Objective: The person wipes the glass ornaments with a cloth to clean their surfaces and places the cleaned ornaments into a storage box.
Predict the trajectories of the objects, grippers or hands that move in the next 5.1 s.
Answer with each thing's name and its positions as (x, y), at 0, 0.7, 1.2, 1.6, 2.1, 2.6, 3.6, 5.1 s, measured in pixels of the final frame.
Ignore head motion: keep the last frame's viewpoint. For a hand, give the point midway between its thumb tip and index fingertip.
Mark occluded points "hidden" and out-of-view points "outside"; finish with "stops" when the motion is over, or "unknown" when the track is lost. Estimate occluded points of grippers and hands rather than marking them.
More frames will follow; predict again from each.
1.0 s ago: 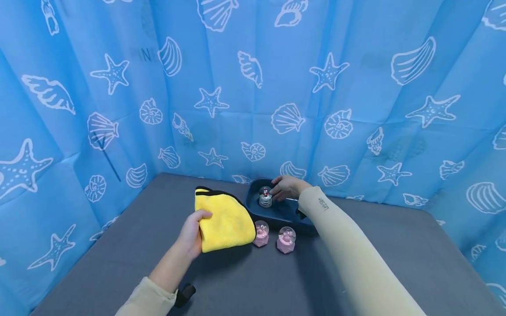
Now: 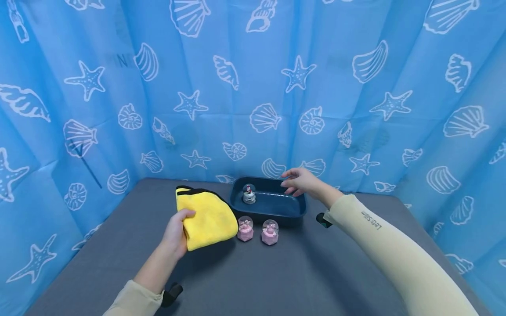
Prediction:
yellow cloth with black trim: (206, 219) (202, 219) (202, 217) (204, 218) (205, 218) (206, 218) (207, 219) (237, 225)
glass globe with pink base: (270, 232) (270, 232) (270, 232) (270, 232) (270, 232) (270, 232) (271, 233) (274, 213)
left hand: (200, 209) (194, 209) (195, 207) (196, 209) (197, 209) (197, 208) (200, 210) (231, 214)
right hand: (287, 180) (297, 207) (291, 222) (285, 227) (278, 230) (274, 232) (274, 232) (274, 211)

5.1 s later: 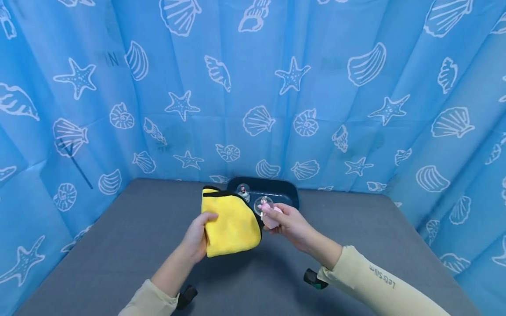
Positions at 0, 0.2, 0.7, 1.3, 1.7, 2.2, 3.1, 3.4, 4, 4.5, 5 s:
yellow cloth with black trim: (231, 225) (236, 224) (239, 225) (247, 230) (246, 229) (244, 228) (247, 222) (242, 224) (252, 234) (249, 233) (250, 218)
glass globe with pink base: (267, 212) (264, 211) (261, 214) (262, 215) (259, 218) (260, 212) (258, 214) (254, 218) (259, 216) (261, 214) (267, 207)
left hand: (225, 213) (232, 212) (231, 203) (250, 205) (252, 206) (248, 204) (242, 200) (242, 205) (254, 210) (251, 214) (249, 200)

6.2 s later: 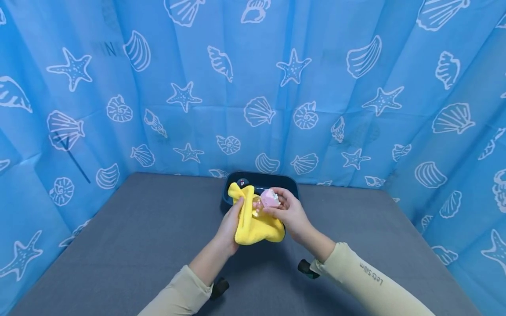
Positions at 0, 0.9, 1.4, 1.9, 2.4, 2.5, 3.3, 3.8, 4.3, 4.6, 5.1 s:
yellow cloth with black trim: (255, 220) (251, 219) (251, 222) (243, 215) (242, 218) (242, 218) (256, 225) (255, 225) (253, 227) (252, 224) (256, 221)
glass globe with pink base: (265, 201) (266, 207) (264, 209) (277, 202) (281, 206) (279, 207) (271, 213) (269, 212) (267, 208) (269, 206) (277, 212)
left hand: (253, 199) (252, 196) (254, 199) (240, 194) (236, 197) (236, 198) (259, 204) (257, 202) (256, 204) (251, 202) (261, 202)
right hand: (272, 200) (271, 206) (269, 207) (281, 198) (284, 202) (283, 206) (273, 214) (270, 212) (274, 208) (277, 205) (275, 211)

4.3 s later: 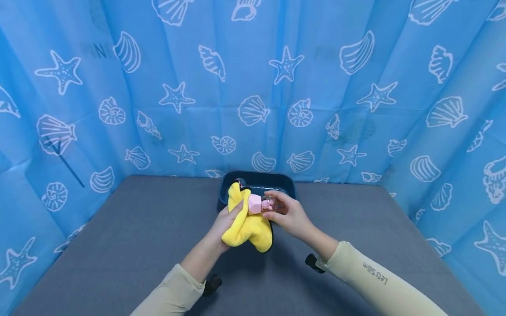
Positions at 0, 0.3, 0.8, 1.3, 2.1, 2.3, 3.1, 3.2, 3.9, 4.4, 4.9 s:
glass globe with pink base: (261, 205) (263, 202) (271, 208) (264, 214) (272, 211) (271, 213) (268, 208) stops
right hand: (269, 204) (271, 202) (269, 208) (264, 216) (272, 206) (273, 206) (275, 203) (274, 205) (277, 199) (277, 196) (275, 200)

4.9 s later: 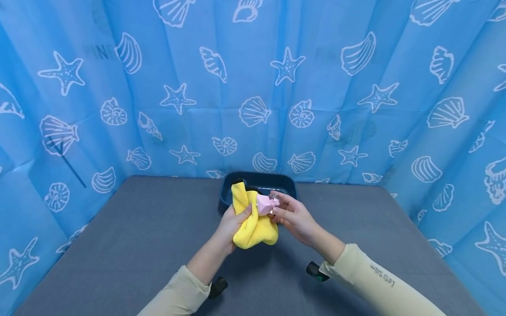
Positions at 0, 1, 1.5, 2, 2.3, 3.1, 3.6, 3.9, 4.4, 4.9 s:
yellow cloth with black trim: (253, 222) (253, 225) (260, 230) (249, 221) (237, 214) (208, 205) (202, 208) stops
glass globe with pink base: (269, 206) (269, 205) (263, 208) (271, 202) (274, 190) (268, 176) (264, 182) (262, 184) (263, 189) (262, 191)
left hand: (256, 202) (257, 203) (265, 213) (245, 211) (233, 206) (199, 199) (193, 202) stops
right hand: (276, 200) (277, 200) (271, 204) (280, 196) (282, 185) (273, 169) (267, 177) (266, 179) (265, 184) (265, 190)

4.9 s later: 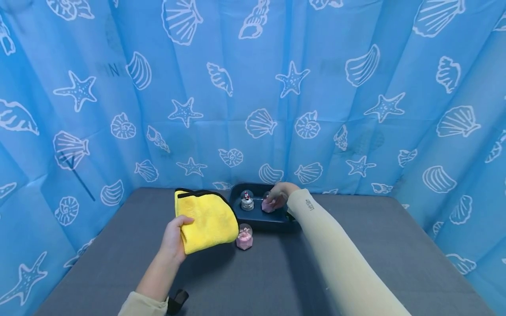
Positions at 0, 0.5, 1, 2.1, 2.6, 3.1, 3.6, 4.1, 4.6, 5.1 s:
yellow cloth with black trim: (206, 220) (206, 222) (205, 220) (198, 219) (194, 219) (194, 221) (195, 221) (197, 222) (199, 222) (204, 225)
glass globe with pink base: (244, 237) (244, 237) (244, 237) (244, 237) (244, 237) (244, 237) (244, 237) (244, 235) (246, 235) (259, 229)
left hand: (198, 214) (198, 215) (197, 214) (188, 214) (185, 214) (185, 216) (185, 216) (187, 217) (189, 217) (196, 219)
right hand: (271, 201) (273, 200) (282, 191) (292, 191) (280, 215) (266, 229) (256, 232) (249, 234) (250, 235) (260, 228)

